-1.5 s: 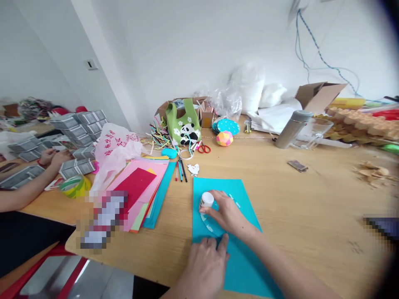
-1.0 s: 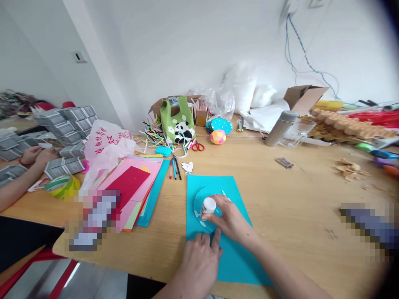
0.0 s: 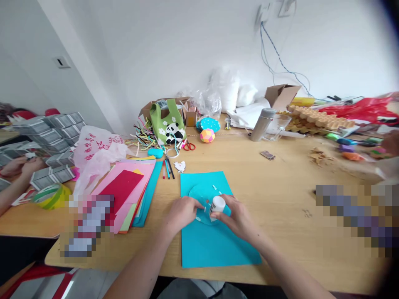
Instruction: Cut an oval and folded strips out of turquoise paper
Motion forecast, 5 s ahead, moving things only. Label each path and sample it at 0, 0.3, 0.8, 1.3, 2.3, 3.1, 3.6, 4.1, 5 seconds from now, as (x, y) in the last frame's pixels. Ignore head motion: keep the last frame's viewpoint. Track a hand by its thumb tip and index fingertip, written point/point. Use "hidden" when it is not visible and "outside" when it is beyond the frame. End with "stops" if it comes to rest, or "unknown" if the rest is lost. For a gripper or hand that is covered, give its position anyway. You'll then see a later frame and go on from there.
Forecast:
small white glue bottle: (217, 207) (224, 207) (231, 203) (227, 206) (232, 188) (209, 177) (197, 177) (192, 186) (207, 186)
left hand: (196, 208)/(204, 209) (202, 210)/(205, 209) (206, 213)/(204, 211) (208, 214)/(211, 213) (207, 216)/(212, 215) (206, 217)/(211, 216) (205, 223)/(212, 212) (205, 225)/(212, 211) (203, 222)/(212, 212)
right hand: (208, 212)/(214, 212) (216, 211)/(220, 211) (224, 205)/(229, 206) (224, 206)/(228, 208) (225, 188)/(230, 189) (202, 180)/(208, 180) (192, 181)/(198, 180) (188, 188)/(194, 188) (203, 187)/(208, 188)

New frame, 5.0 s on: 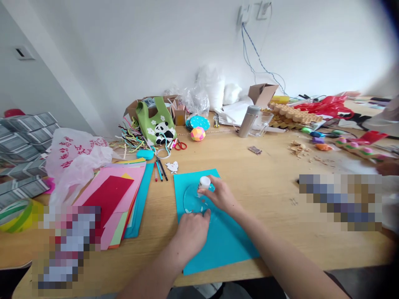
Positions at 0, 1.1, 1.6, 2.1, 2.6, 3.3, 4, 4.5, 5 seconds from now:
small white glue bottle: (204, 185) (204, 204) (211, 210) (229, 200) (227, 196) (208, 174) (196, 179) (195, 178) (186, 191)
left hand: (201, 222)/(209, 210) (184, 206)/(192, 202) (189, 206)/(193, 203) (196, 211)/(193, 204) (196, 211)/(192, 204) (194, 210)/(192, 203) (190, 209)/(192, 204) (198, 218)/(201, 215) (201, 226)/(204, 220)
right hand: (199, 186)/(205, 187) (199, 212)/(204, 208) (203, 217)/(208, 212) (222, 205)/(226, 203) (219, 198)/(225, 197) (204, 176)/(210, 176) (191, 182)/(199, 180) (190, 181)/(196, 180) (183, 193)/(190, 189)

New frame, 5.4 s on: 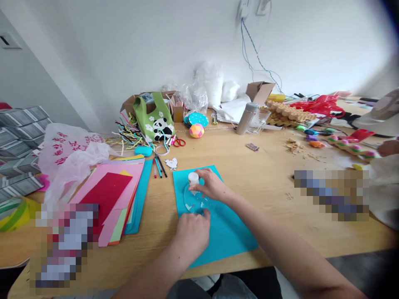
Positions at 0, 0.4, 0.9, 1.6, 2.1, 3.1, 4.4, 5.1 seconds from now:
small white glue bottle: (193, 181) (194, 189) (204, 189) (218, 172) (215, 168) (226, 182) (219, 168) (217, 170)
right hand: (187, 193)/(193, 188) (189, 194)/(196, 191) (200, 193)/(208, 191) (211, 175)/(217, 175) (210, 169)/(216, 170) (219, 183)/(225, 184) (214, 169)/(217, 169) (212, 170)/(214, 169)

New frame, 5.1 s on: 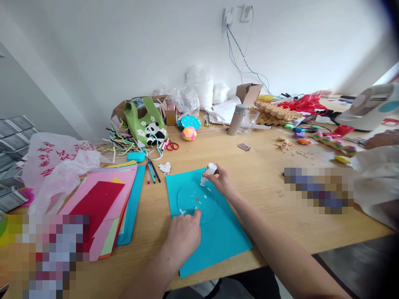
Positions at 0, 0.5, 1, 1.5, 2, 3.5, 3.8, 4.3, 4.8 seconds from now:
small white glue bottle: (209, 172) (206, 171) (213, 184) (211, 199) (202, 200) (185, 157) stops
left hand: (193, 223)/(198, 215) (193, 224)/(198, 215) (193, 223)/(198, 214) (184, 212)/(190, 206) (184, 213)/(191, 209) (167, 190)/(166, 178) (167, 187)/(165, 179) unknown
right hand: (203, 173)/(206, 172) (201, 173)/(205, 173) (207, 188)/(212, 188) (204, 203)/(209, 202) (197, 203)/(204, 204) (184, 158)/(189, 155) (186, 158)/(188, 154) (209, 178)/(210, 177) (211, 186)/(215, 187)

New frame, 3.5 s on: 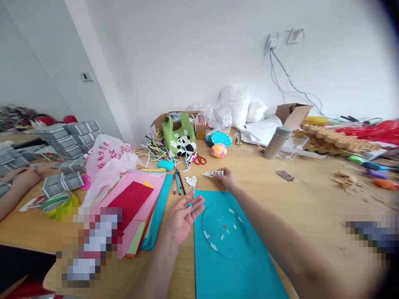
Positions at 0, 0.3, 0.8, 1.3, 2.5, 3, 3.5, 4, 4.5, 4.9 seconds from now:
turquoise paper-covered oval disc: (225, 230) (225, 230) (225, 230) (225, 230) (222, 228) (223, 229) (224, 223) (220, 195) (225, 232) (231, 261)
right hand: (212, 174)/(218, 172) (215, 175)/(217, 171) (242, 205)/(242, 203) (243, 214)/(247, 217) (253, 219)/(250, 218) (261, 219)/(256, 217) (256, 231)/(253, 231) (251, 204)/(247, 205) (263, 251)/(258, 243) (272, 296)/(260, 256)

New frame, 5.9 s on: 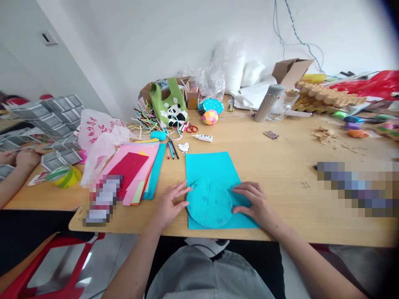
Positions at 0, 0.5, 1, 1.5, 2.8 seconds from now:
left hand: (190, 201)/(188, 181) (190, 204)/(190, 182) (191, 204)/(190, 182) (190, 205)/(190, 182) (189, 207)/(197, 194)

